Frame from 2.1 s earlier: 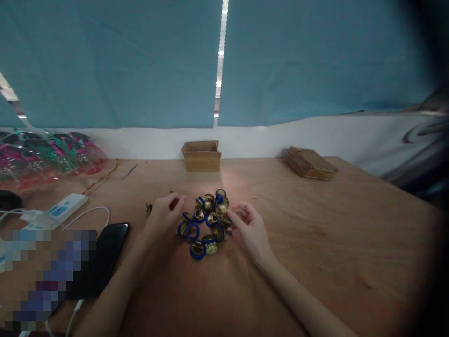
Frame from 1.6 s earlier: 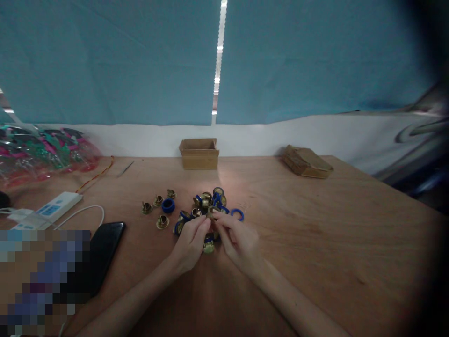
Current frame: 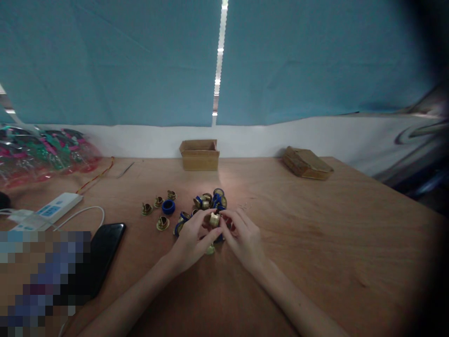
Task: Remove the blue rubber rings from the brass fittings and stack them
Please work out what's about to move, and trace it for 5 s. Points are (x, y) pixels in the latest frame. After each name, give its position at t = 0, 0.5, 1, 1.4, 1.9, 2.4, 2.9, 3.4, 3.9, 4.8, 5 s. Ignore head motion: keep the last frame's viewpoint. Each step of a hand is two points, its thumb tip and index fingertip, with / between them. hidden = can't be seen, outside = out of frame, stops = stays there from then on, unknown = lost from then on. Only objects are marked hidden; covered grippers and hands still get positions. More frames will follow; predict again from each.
brass fitting: (215, 219) (213, 218) (214, 218) (214, 219) (212, 220) (210, 221) (213, 224) (215, 225) (181, 197) (136, 191) (137, 194)
left hand: (219, 228)/(219, 211) (218, 226)/(218, 210) (219, 225)/(219, 212) (219, 225)/(212, 205) (220, 229)/(217, 214) (217, 231)/(216, 213) (219, 236)/(222, 214) (222, 237)/(223, 217) (189, 200)/(185, 188) (144, 191)/(136, 184) (144, 194)/(138, 188)
right hand: (223, 220)/(219, 216) (224, 220)/(217, 212) (223, 220)/(217, 213) (224, 222)/(219, 215) (221, 219)/(222, 217) (215, 222)/(217, 228) (220, 228)/(229, 234) (221, 226)/(230, 238) (249, 198)/(245, 202) (250, 203)/(248, 207) (249, 203)/(248, 207)

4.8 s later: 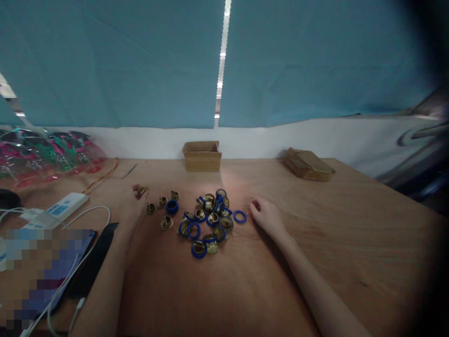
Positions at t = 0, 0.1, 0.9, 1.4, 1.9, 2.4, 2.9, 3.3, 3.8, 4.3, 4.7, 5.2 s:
brass fitting: (141, 191) (142, 194) (144, 198) stops
brass fitting: (227, 225) (227, 225) (227, 225) (225, 223) (225, 218) (216, 216) (218, 217) (218, 218) (217, 217) (216, 221) (217, 217) (218, 216)
blue rubber ring: (227, 226) (227, 226) (227, 226) (225, 224) (224, 219) (215, 212) (217, 213) (216, 215) (215, 215) (215, 219) (216, 215) (218, 215)
left hand: (148, 191)/(140, 184) (148, 194)/(142, 189) (151, 199)/(148, 194) (174, 194)/(176, 190) (219, 230)/(218, 205) (211, 213)/(214, 212) (214, 217)/(215, 213) (214, 219)/(215, 212) (215, 221)/(217, 209) (214, 223)/(218, 213) (213, 219)/(215, 213) (211, 221)/(212, 211)
right hand: (252, 204)/(250, 207) (251, 203)/(250, 207) (253, 202)/(250, 208) (228, 220)/(232, 224) (225, 213)/(235, 226) (221, 216)/(225, 220) (221, 222)/(225, 213) (221, 223)/(222, 214) (223, 224)/(220, 213) (224, 224)/(221, 217) (223, 221)/(222, 212) (222, 221)/(222, 211)

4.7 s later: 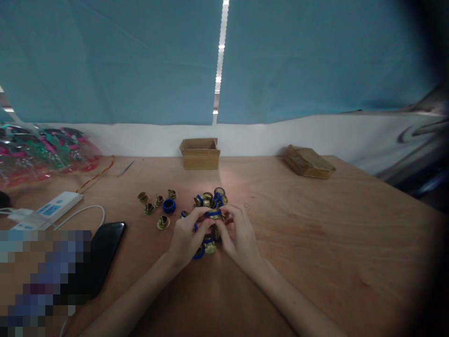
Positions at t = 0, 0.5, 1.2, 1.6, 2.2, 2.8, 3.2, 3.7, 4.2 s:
brass fitting: (215, 216) (217, 215) (216, 217) (216, 217) (215, 214) (215, 211) (219, 212) (225, 208) (224, 210)
blue rubber ring: (214, 214) (217, 214) (216, 215) (215, 221) (215, 217) (212, 218) (210, 223) (168, 195) (169, 199)
left hand: (211, 219)/(213, 212) (209, 221)/(210, 211) (208, 221)/(207, 215) (209, 224)/(207, 219) (208, 221)/(206, 219) (208, 220)/(205, 215) (209, 218)/(209, 215) (167, 192)/(165, 194) (165, 199)/(162, 201)
right hand: (221, 221)/(220, 211) (220, 221)/(220, 211) (217, 224)/(222, 213) (218, 223)/(222, 217) (216, 223)/(224, 215) (218, 221)/(224, 217) (226, 210)/(229, 206) (230, 205)/(235, 204) (228, 206)/(233, 205)

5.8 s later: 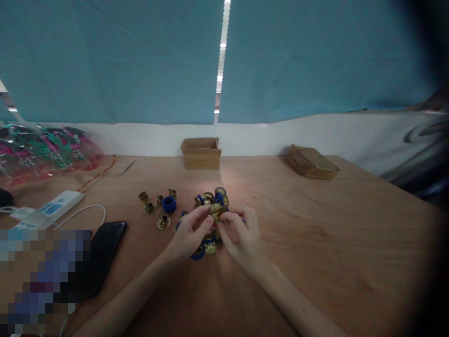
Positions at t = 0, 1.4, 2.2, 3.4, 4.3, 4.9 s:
brass fitting: (217, 212) (216, 213) (217, 217) (157, 186) (180, 198) (184, 204)
left hand: (214, 217)/(219, 208) (216, 218)/(217, 210) (218, 220)/(220, 214) (166, 186)/(161, 178) (184, 200)/(185, 193) (184, 206)/(191, 205)
right hand: (223, 222)/(221, 219) (221, 224)/(218, 227) (220, 227)/(227, 239) (251, 203)/(248, 206) (248, 201)/(247, 207) (226, 215)/(225, 220)

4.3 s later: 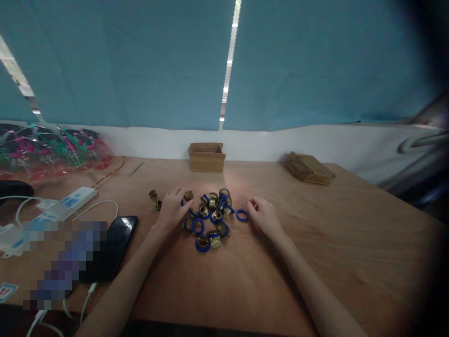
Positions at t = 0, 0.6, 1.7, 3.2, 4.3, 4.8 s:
brass fitting: (222, 229) (222, 229) (226, 218) (217, 222) (220, 218) (219, 213)
blue rubber ring: (223, 230) (223, 230) (226, 219) (217, 217) (220, 216) (219, 214)
left hand: (191, 199)/(192, 193) (190, 205)/(197, 205) (220, 230)/(228, 212) (218, 224)/(223, 213) (216, 223)/(218, 210) (215, 218)/(212, 209)
right hand: (250, 202)/(249, 208) (231, 213)/(229, 218) (227, 213)/(231, 226) (227, 221)/(223, 215) (228, 219)/(224, 214) (224, 220)/(225, 211)

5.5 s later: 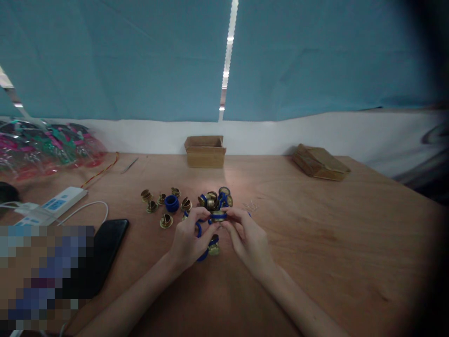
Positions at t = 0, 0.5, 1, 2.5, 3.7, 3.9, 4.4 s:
brass fitting: (218, 215) (218, 216) (220, 218) (219, 214) (227, 211) stops
blue rubber ring: (218, 217) (218, 218) (220, 221) (210, 226) (207, 214) (186, 192) (171, 193)
left hand: (214, 224)/(209, 214) (214, 225)/(208, 217) (215, 227)/(209, 218) (210, 220)/(210, 216) (205, 210)/(207, 209) (185, 192)/(183, 190) (168, 190)/(167, 191)
right hand: (226, 222)/(224, 212) (226, 223)/(226, 213) (228, 224)/(228, 218) (222, 219)/(223, 219) (224, 214)/(237, 222) stops

